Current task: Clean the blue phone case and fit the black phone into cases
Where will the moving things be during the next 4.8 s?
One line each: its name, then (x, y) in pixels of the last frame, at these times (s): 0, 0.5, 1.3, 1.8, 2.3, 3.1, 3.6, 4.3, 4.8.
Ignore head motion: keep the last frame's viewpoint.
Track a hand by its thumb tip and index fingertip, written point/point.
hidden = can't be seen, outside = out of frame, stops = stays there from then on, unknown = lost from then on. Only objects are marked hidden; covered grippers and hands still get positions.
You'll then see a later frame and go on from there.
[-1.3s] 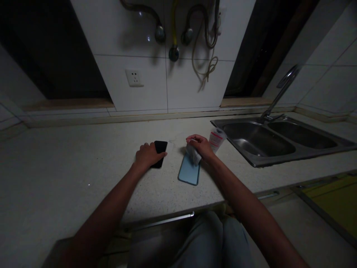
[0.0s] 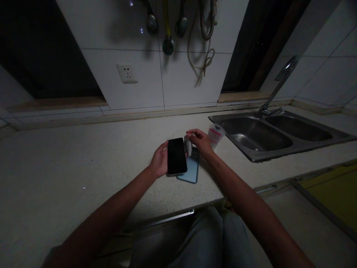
black-screened phone with white back: (177, 156) (181, 160) (175, 154) (178, 159) (175, 150) (179, 161) (176, 153) (173, 155) (161, 150)
white cleaning wipe: (189, 146) (173, 146) (182, 165) (178, 140) (176, 154) (173, 141) (182, 163) (174, 137) (166, 154)
left hand: (169, 141)/(183, 143) (169, 140)/(184, 142) (163, 139)/(180, 140) (165, 139)/(183, 139) (158, 138)/(178, 140) (163, 138)/(181, 139) (161, 138)/(180, 139) (164, 137)/(178, 136) unknown
right hand: (187, 135)/(187, 134) (175, 150)/(170, 144) (184, 182)/(173, 174) (176, 155)/(172, 141) (172, 182)/(165, 167) (171, 153)/(170, 140) (183, 179)/(175, 164) (173, 141)/(173, 129) (163, 162)/(164, 141)

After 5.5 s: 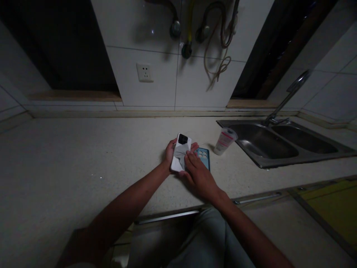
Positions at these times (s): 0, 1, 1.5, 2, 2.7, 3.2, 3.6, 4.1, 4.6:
white cleaning wipe: (181, 153) (177, 163) (187, 149) (178, 145) (186, 152) (183, 141) (177, 163) (181, 162) (183, 151)
left hand: (178, 139)/(193, 140) (171, 137)/(189, 139) (177, 137)/(194, 142) (177, 138)/(191, 138) (176, 137)/(193, 140) (177, 138)/(190, 138) (172, 138)/(187, 138) (172, 140)/(185, 138) (180, 141)/(183, 144)
right hand: (180, 174)/(181, 156) (180, 178)/(175, 167) (188, 163)/(188, 150) (176, 163)/(175, 150) (189, 169)/(187, 156) (181, 158)/(183, 145) (179, 180)/(175, 170) (188, 169)/(185, 169) (189, 160)/(185, 156)

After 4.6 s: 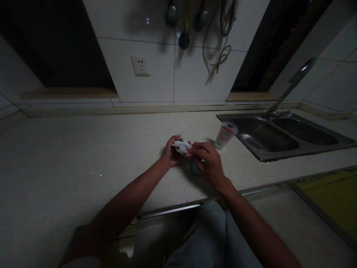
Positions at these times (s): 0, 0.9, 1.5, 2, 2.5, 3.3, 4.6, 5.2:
black-screened phone with white back: (181, 148) (182, 146) (184, 147) (185, 148) (190, 145) (190, 142) (189, 146) (189, 148)
white cleaning wipe: (182, 147) (182, 144) (185, 145) (188, 148) (197, 145) (197, 141) (188, 159) (227, 157)
right hand: (188, 155)/(184, 152) (189, 150)/(186, 152) (192, 153)/(190, 155) (194, 157)/(191, 156) (196, 149)/(194, 146) (200, 148)/(192, 142) (200, 169)/(182, 165) (234, 149)/(231, 145)

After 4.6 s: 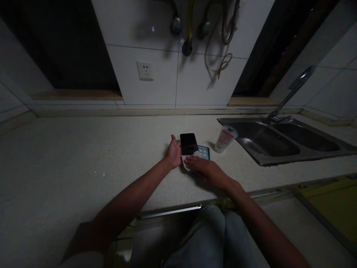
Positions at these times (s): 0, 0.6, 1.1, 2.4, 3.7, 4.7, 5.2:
blue phone case: (204, 154) (204, 154) (204, 154) (191, 168) (193, 156) (193, 155) (196, 156)
white cleaning wipe: (189, 161) (227, 160) (223, 155) (234, 160) stops
left hand: (172, 135)/(191, 139) (186, 142)/(194, 145) (185, 144)/(192, 147) (189, 148)/(188, 152) (184, 170)/(193, 143) (191, 161)/(185, 139) (188, 149)/(188, 149)
right hand: (200, 171)/(183, 167) (234, 153)/(231, 148) (223, 154)/(221, 151) (202, 154)/(197, 151) (196, 157)/(196, 152) (197, 155)/(195, 154) (198, 151)/(196, 149)

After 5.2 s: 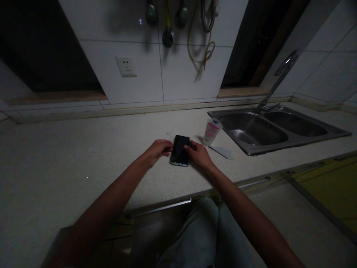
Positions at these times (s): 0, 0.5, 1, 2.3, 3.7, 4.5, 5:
left hand: (174, 145)/(174, 145) (176, 144)/(176, 145) (171, 140)/(169, 141) (171, 144)/(171, 143) (160, 139)/(158, 147) (180, 140)/(176, 138) (168, 132)/(180, 139)
right hand: (185, 146)/(184, 145) (183, 145)/(184, 140) (182, 147)/(185, 139) (187, 148)/(184, 153) (193, 150)/(195, 153) (181, 151)/(178, 147) (185, 145)/(181, 146)

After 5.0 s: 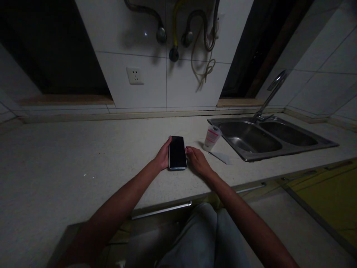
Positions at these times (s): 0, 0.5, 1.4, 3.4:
black-screened phone with white back: (177, 153) (169, 151) (171, 152) (165, 145)
blue phone case: (177, 154) (169, 153) (171, 153) (166, 147)
left hand: (172, 137)/(183, 144) (163, 134)/(172, 142) (164, 134)/(177, 143) unknown
right hand: (188, 150)/(183, 151) (186, 153)/(183, 157) (185, 156)/(184, 159) (171, 152)/(174, 148)

